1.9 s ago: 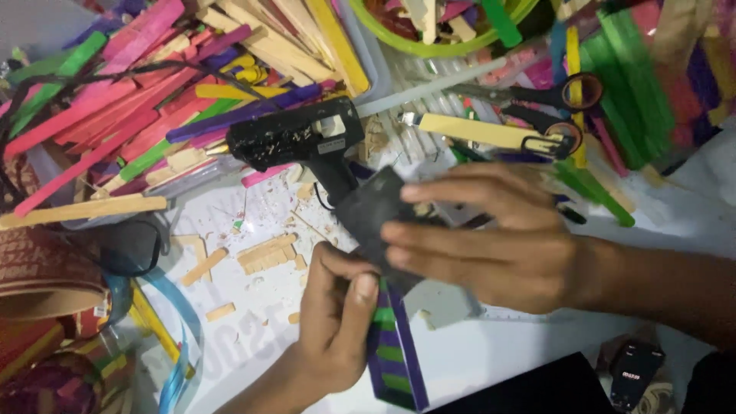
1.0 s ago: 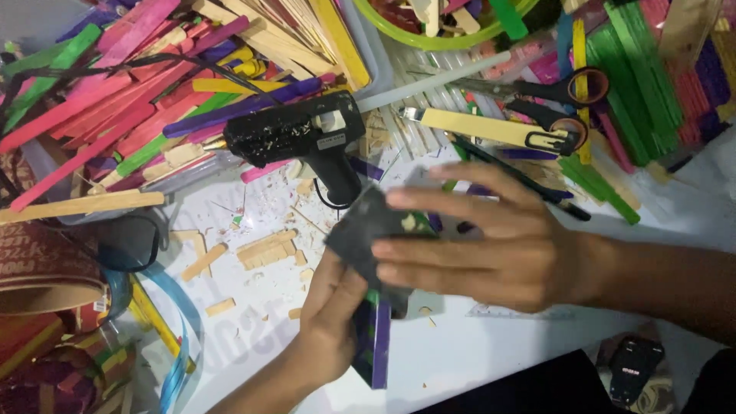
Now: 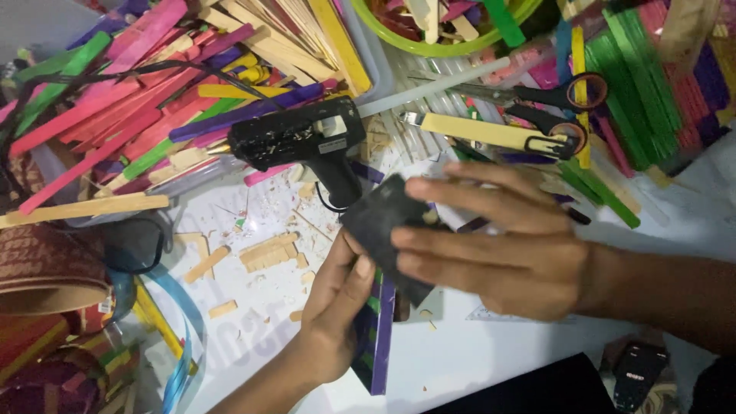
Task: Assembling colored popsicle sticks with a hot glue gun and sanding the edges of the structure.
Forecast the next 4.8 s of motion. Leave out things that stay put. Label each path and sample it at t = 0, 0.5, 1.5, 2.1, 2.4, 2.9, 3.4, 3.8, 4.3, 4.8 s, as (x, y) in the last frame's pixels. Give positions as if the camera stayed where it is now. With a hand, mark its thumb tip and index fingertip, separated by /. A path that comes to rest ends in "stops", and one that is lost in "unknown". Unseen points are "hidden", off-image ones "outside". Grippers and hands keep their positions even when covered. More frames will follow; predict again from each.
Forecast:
dark sandpaper square: (391, 233) (369, 267) (415, 204) (508, 107) stops
green and purple striped stick structure: (375, 331) (374, 351) (378, 324) (414, 253) (418, 259) (355, 248) (326, 234) (304, 244) (337, 244) (350, 236)
green popsicle stick: (423, 215) (423, 215) (423, 215) (423, 215) (423, 215) (423, 215) (423, 215) (423, 215) (423, 215) (437, 265)
left hand: (365, 265)/(378, 255) (355, 295)/(366, 246) (365, 264)/(382, 268) (364, 244)/(367, 233) (401, 288)/(388, 233) (360, 289)/(308, 230) (350, 280)/(283, 242) (319, 284)/(257, 248) (341, 282)/(290, 234) (357, 274)/(308, 232)
right hand: (420, 259)/(406, 257) (393, 313)/(386, 312) (464, 210)/(426, 211) (454, 276)/(446, 184) (422, 276)/(414, 221) (439, 239)/(441, 213) (452, 230)/(428, 243) (455, 199)/(432, 209) (496, 210)/(460, 207) (450, 245)/(412, 248)

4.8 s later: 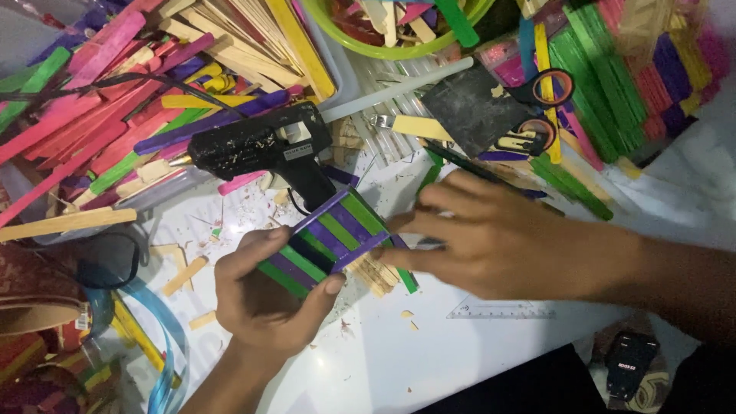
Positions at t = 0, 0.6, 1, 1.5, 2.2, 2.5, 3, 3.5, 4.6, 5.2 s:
dark sandpaper square: (474, 109) (474, 109) (461, 109) (382, 226) (403, 217) (402, 217) (399, 222) (399, 221) (413, 216) (416, 217)
green and purple striped stick structure: (323, 243) (334, 308) (366, 300) (369, 316) stops
green popsicle stick: (403, 269) (443, 232) (460, 104) (404, 199) (415, 197) (412, 200) (409, 212) (406, 215) (398, 155) (345, 125)
purple popsicle stick: (446, 228) (446, 228) (446, 228) (446, 228) (446, 228) (446, 228) (446, 228) (446, 228) (446, 228) (475, 216)
left hand: (333, 280)/(281, 240) (334, 333)/(303, 293) (353, 323)/(365, 279) (379, 293)/(364, 272) (396, 286)/(412, 233) (400, 282)/(409, 235) (407, 281)/(409, 240) (405, 280)/(407, 245) (415, 288)/(406, 232) (414, 287)/(407, 235)
right hand: (426, 247)/(387, 252) (478, 227)/(452, 226) (478, 163)/(465, 121) (430, 248)/(406, 222) (413, 209)/(394, 190) (406, 201)/(410, 191) (406, 204)/(420, 205) (402, 208)/(409, 204) (435, 178)/(424, 162) (478, 226)/(468, 213)

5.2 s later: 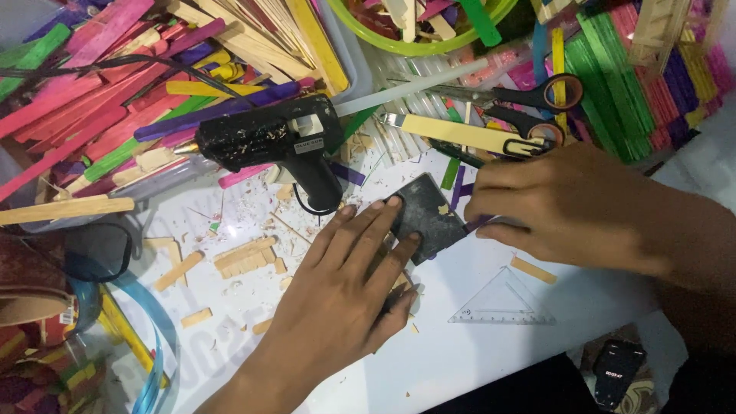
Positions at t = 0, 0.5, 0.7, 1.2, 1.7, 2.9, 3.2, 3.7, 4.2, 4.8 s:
dark sandpaper square: (425, 219) (427, 217) (423, 216) (414, 215) (414, 222) (411, 226) (410, 219) (414, 207) stops
green and purple striped stick structure: (377, 318) (377, 318) (377, 318) (377, 318) (377, 318) (377, 318) (377, 318) (361, 319) (377, 302) (393, 280)
purple popsicle stick: (480, 221) (498, 193) (463, 201) (433, 219) (419, 214) (435, 221) (436, 200) (458, 200) (405, 231) hidden
left hand: (418, 290)/(412, 237) (416, 289)/(423, 250) (417, 289)/(424, 249) (418, 287)/(423, 248) (417, 287)/(423, 248) (417, 289)/(417, 246) (410, 277)/(397, 237) (374, 280)/(367, 283) (390, 334)/(385, 272) (355, 273)/(370, 210)
right hand: (482, 230)/(472, 217) (504, 208)/(513, 207) (462, 211)/(462, 210) (428, 215)/(429, 207) (417, 207)/(416, 205) (410, 212)/(424, 213) (421, 231)/(417, 235) (430, 229)/(422, 214) (404, 259)/(419, 218) (418, 264)/(420, 230)

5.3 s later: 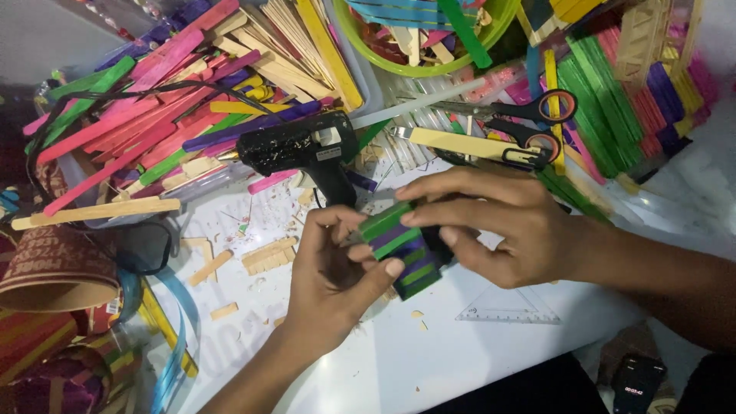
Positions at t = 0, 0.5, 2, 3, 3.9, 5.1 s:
green and purple striped stick structure: (401, 248) (418, 256) (389, 257) (389, 235) (387, 230) (387, 230)
black hot glue gun: (297, 144) (297, 144) (487, 164) (500, 260) (480, 248) (480, 250)
left hand: (395, 263)/(366, 227) (417, 294)/(398, 232) (396, 299)/(359, 247) (379, 272)/(334, 201) (375, 267)/(355, 217) (373, 266)/(353, 216)
right hand: (443, 231)/(408, 218) (426, 236)/(416, 225) (453, 178)/(449, 144) (471, 249)/(455, 236) (477, 235)/(455, 236) (469, 238)/(463, 233)

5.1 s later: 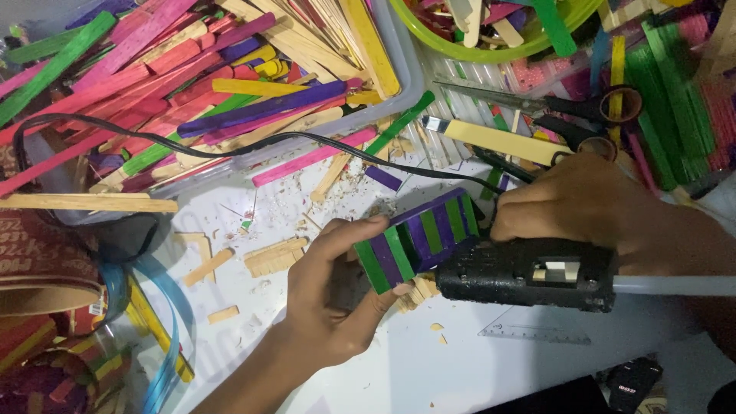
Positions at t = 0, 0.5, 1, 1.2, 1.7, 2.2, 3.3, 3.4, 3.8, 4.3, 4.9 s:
green and purple striped stick structure: (416, 241) (415, 240) (415, 238) (413, 236) (411, 233) (407, 231) (415, 247) (411, 254) (417, 264) stops
black hot glue gun: (526, 274) (523, 271) (525, 268) (526, 267) (527, 260) (521, 254) (588, 233) (560, 242) (539, 247) stops
left hand: (401, 285)/(381, 226) (401, 284)/(383, 225) (400, 283)/(379, 225) (398, 282)/(377, 224) (399, 282)/(375, 222) (401, 280)/(378, 223) (406, 296)/(388, 227) stops
right hand: (508, 254)/(496, 244) (511, 251)/(497, 246) (510, 250)/(502, 253) (508, 241)/(502, 242) (517, 250)/(504, 235) (556, 298)/(500, 233) (651, 237)/(622, 218) (519, 229)/(516, 220) (519, 242)/(506, 225) (515, 217)/(501, 215) (530, 270)/(503, 219)

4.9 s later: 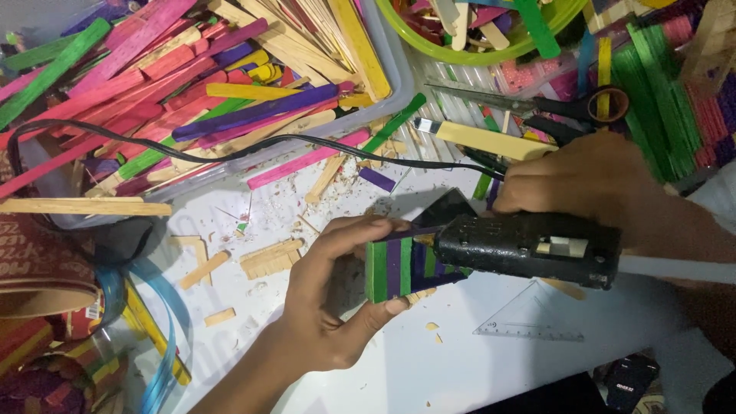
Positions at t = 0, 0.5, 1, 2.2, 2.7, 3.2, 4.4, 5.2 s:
green and purple striped stick structure: (412, 263) (412, 263) (410, 264) (405, 261) (404, 259) (426, 269) (394, 277) (375, 254)
black hot glue gun: (528, 247) (526, 247) (526, 245) (525, 239) (512, 240) (614, 135) (327, 135) (327, 135)
left hand: (401, 300)/(385, 226) (401, 299)/(385, 228) (400, 299)/(382, 227) (398, 300)/(377, 236) (407, 296)/(380, 246) (404, 315)/(367, 257) (376, 326)/(323, 270) (375, 302)/(308, 268)
right hand: (521, 267)/(495, 218) (506, 217)/(500, 216) (504, 214)/(506, 217) (500, 223)/(491, 218) (557, 217)/(546, 212) (554, 188)/(549, 125) (388, 188)/(376, 173) (496, 258)/(495, 247)

